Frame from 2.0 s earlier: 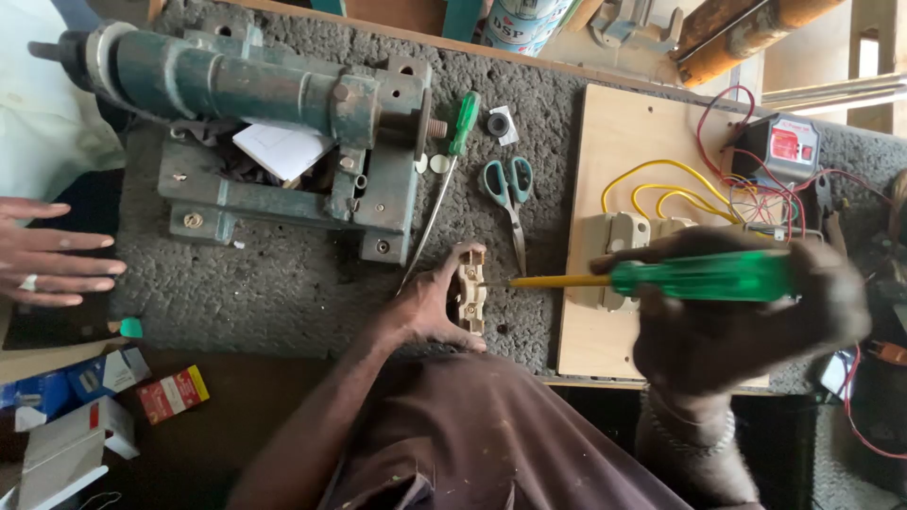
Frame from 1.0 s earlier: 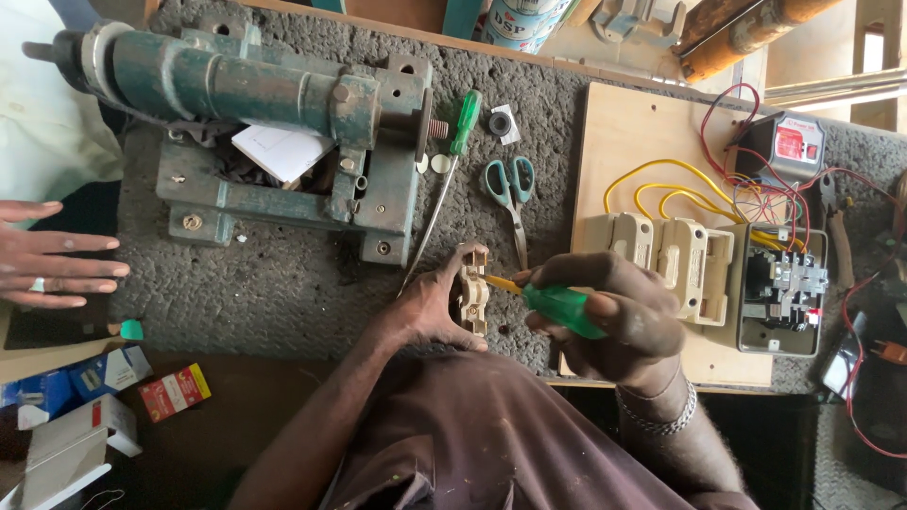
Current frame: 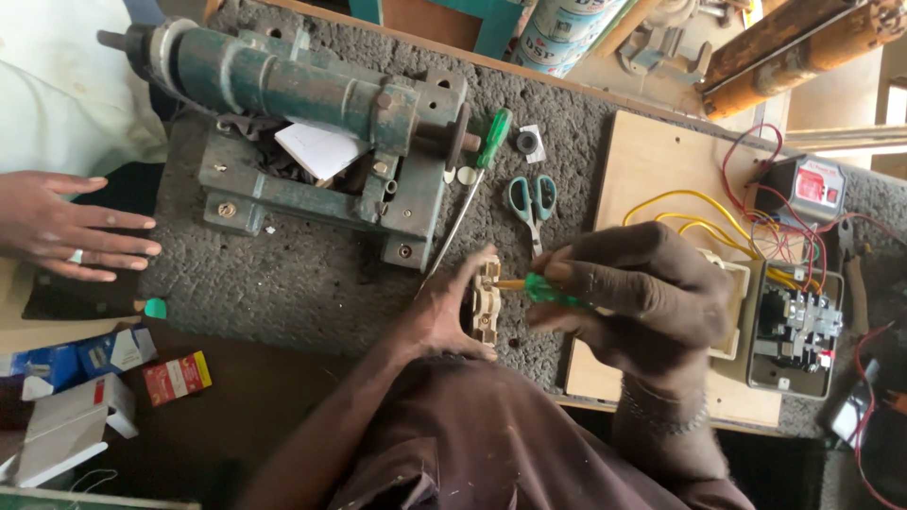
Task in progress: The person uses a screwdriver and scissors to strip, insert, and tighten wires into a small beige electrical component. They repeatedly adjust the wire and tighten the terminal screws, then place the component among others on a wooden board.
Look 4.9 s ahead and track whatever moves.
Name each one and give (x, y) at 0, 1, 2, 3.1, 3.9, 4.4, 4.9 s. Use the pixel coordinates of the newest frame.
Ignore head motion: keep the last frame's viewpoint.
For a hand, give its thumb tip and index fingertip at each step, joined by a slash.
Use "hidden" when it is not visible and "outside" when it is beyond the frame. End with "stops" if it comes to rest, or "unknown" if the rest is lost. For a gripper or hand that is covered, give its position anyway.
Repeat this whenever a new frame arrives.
green-handled screwdriver with yellow shaft: (522, 285) (534, 274) (539, 277) (570, 233) (621, 302) (612, 295) (579, 291)
thin fuse wire: hidden (405, 359) (403, 363) hidden (318, 372) stops
left hand: (496, 360)/(491, 244) (529, 294)/(537, 275) (523, 289)/(523, 265) (464, 284)/(472, 276) (490, 325)/(479, 281) stops
right hand: (532, 319)/(560, 272) (536, 283)/(536, 239) (525, 279)/(526, 245) (564, 244)/(572, 241) (579, 291)/(602, 282) (569, 289)/(590, 277) (529, 304)/(548, 277)

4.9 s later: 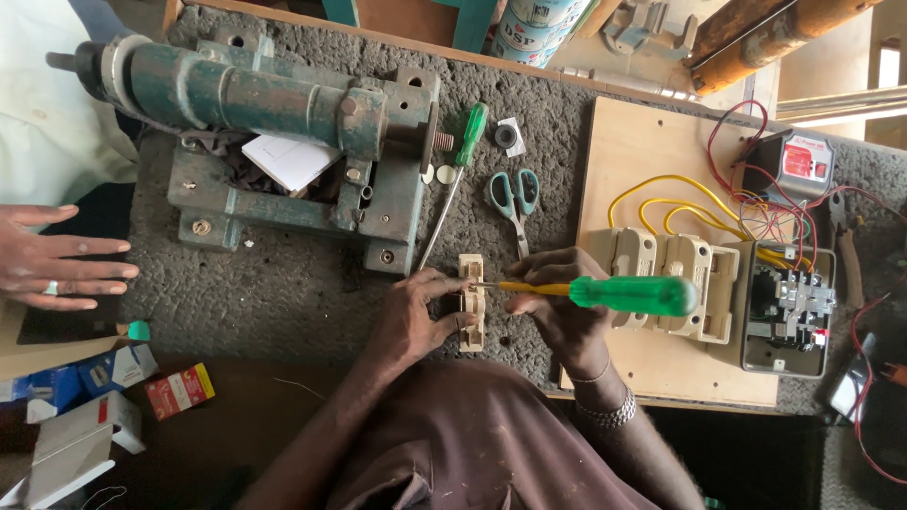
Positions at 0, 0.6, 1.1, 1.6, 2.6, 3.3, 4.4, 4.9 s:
green-handled screwdriver with yellow shaft: (561, 289) (546, 273) (523, 271) (522, 279) (568, 220) stops
thin fuse wire: (300, 387) (295, 388) (292, 390) (294, 392) (299, 382) (304, 379) (336, 333) (340, 336)
left hand: (478, 324)/(466, 281) (478, 323)/(465, 280) (477, 323)/(466, 282) (478, 323)/(465, 283) (451, 289)/(455, 277) (456, 287)/(461, 280) (485, 322)/(451, 285) (487, 322)/(455, 285)
right hand: (511, 306)/(529, 277) (514, 282)/(515, 263) (496, 287)/(495, 252) (480, 290)/(497, 276) (491, 301)/(487, 284) (490, 284)/(494, 278) (491, 285)/(494, 283) (493, 293)/(490, 282)

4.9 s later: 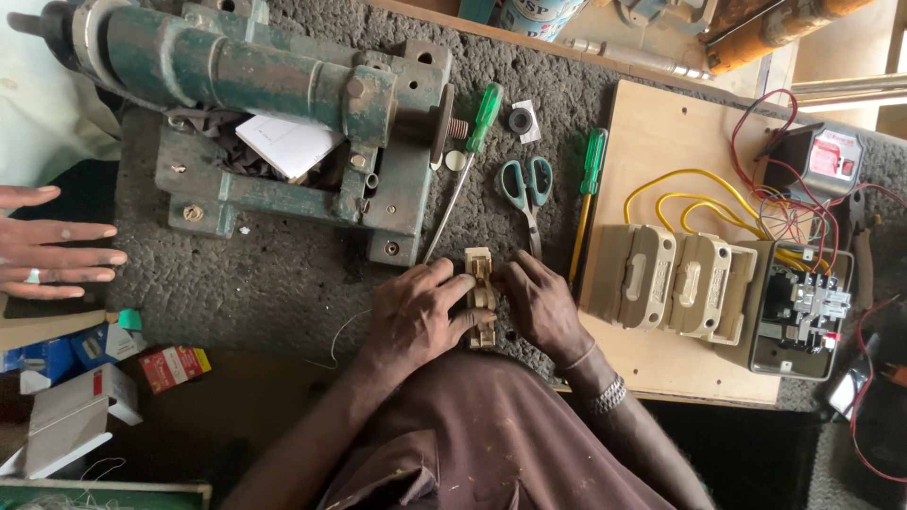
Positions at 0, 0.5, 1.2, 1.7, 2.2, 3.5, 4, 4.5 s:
teal-handled scissors: (530, 211) (530, 211) (575, 222) (550, 277) (506, 318) (535, 289) stops
right hand: (501, 288)/(499, 276) (527, 247)/(554, 253) (535, 263)/(534, 248) (506, 285)/(508, 273) (496, 322)/(484, 295) (510, 300)/(495, 287) (499, 288)/(490, 281) (499, 292)/(498, 280)

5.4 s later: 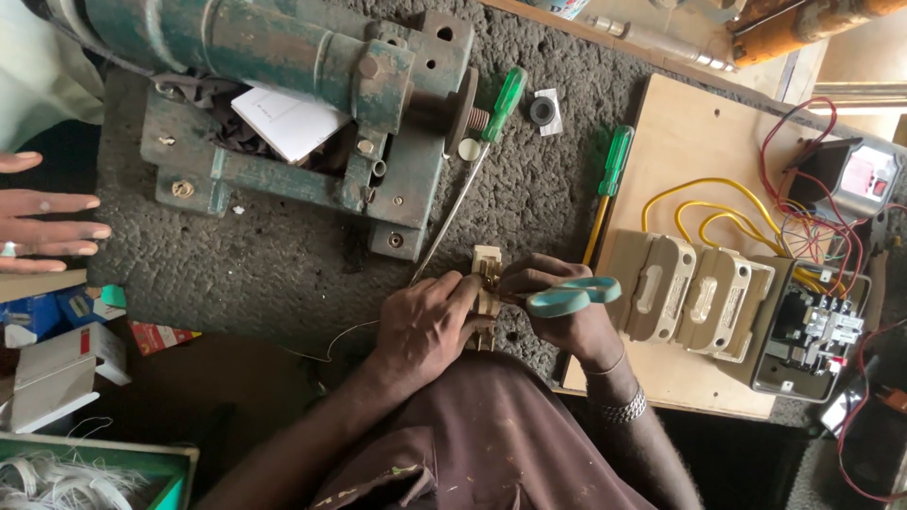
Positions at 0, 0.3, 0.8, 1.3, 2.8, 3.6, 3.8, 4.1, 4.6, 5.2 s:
teal-handled scissors: (541, 297) (554, 306) (541, 328) (571, 304) (563, 303) (556, 303) (554, 311) (557, 312) stops
left hand: (491, 322)/(470, 279) (492, 319)/(471, 279) (461, 304)/(474, 277) (463, 304)/(473, 270) (489, 320)/(475, 271) (484, 314)/(477, 270) (474, 306)/(474, 271) (472, 311)/(472, 270) (483, 312)/(467, 281) (481, 311)/(467, 275)
right hand: (518, 306)/(504, 290) (509, 288)/(503, 288) (506, 300)/(500, 295) (518, 293)/(523, 288) (514, 290)/(514, 287) stops

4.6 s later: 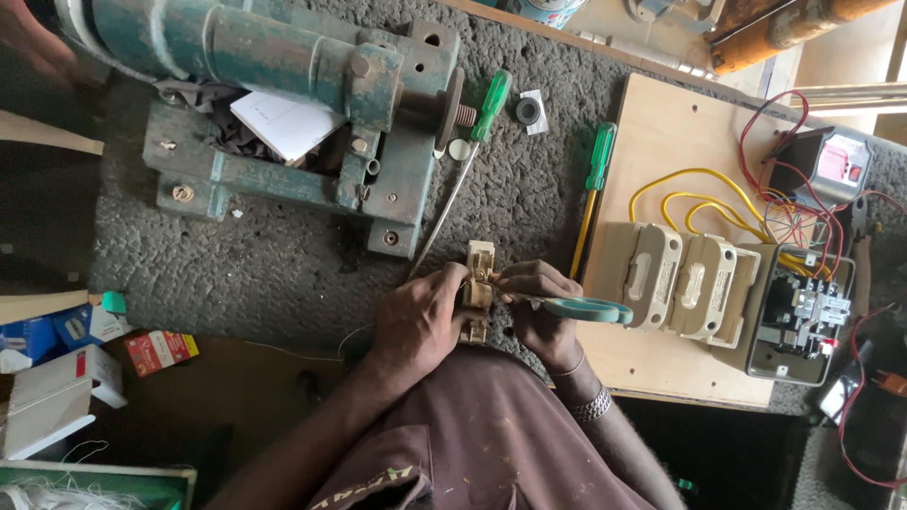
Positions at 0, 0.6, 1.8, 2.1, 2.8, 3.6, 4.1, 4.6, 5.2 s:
teal-handled scissors: (550, 302) (551, 299) (535, 321) (546, 313) (536, 320) (565, 251) (558, 282) (551, 287) (520, 301)
right hand: (502, 285)/(504, 282) (499, 286)/(502, 282) (498, 297)/(497, 282) (506, 313)/(498, 293) (501, 296)/(496, 289) (507, 270)/(509, 262) (501, 274)/(514, 271) (503, 277)/(510, 274) (508, 318)/(491, 287)

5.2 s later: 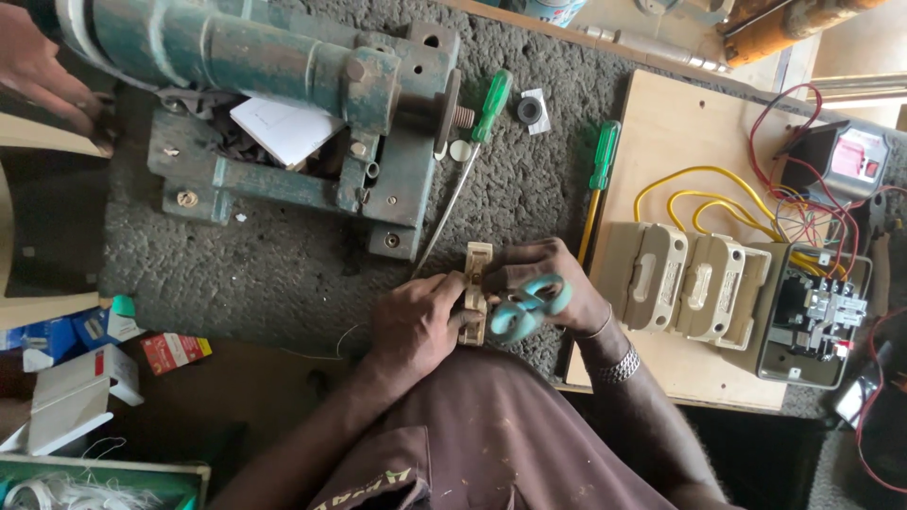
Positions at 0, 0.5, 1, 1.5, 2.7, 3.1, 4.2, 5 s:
beige ceramic fuse carrier: (475, 295) (476, 288) (496, 284) (477, 289) (520, 314) (518, 312) (504, 314) (503, 315)
green-handled screwdriver with yellow shaft: (592, 210) (592, 210) (584, 212) (618, 228) (680, 343) (665, 345) (632, 348) (608, 361)
teal-handled scissors: (516, 302) (537, 198) (536, 208) stops
thin fuse wire: (344, 333) (342, 331) (291, 397) (313, 381) (317, 367) (305, 364) (291, 362) (286, 360)
left hand: (479, 313)/(458, 290) (483, 311)/(458, 282) (508, 325)/(493, 293) (483, 321)/(435, 248) (536, 332)/(523, 264) (514, 331)/(515, 277) (505, 321)/(519, 300) (506, 325)/(520, 300)
right hand: (506, 318)/(489, 286) (524, 231)/(531, 236) (578, 153)/(616, 122) (624, 183)/(655, 151) (705, 329)/(900, 360) (691, 345)/(855, 361) (644, 351)/(799, 374) (605, 348)/(780, 382)

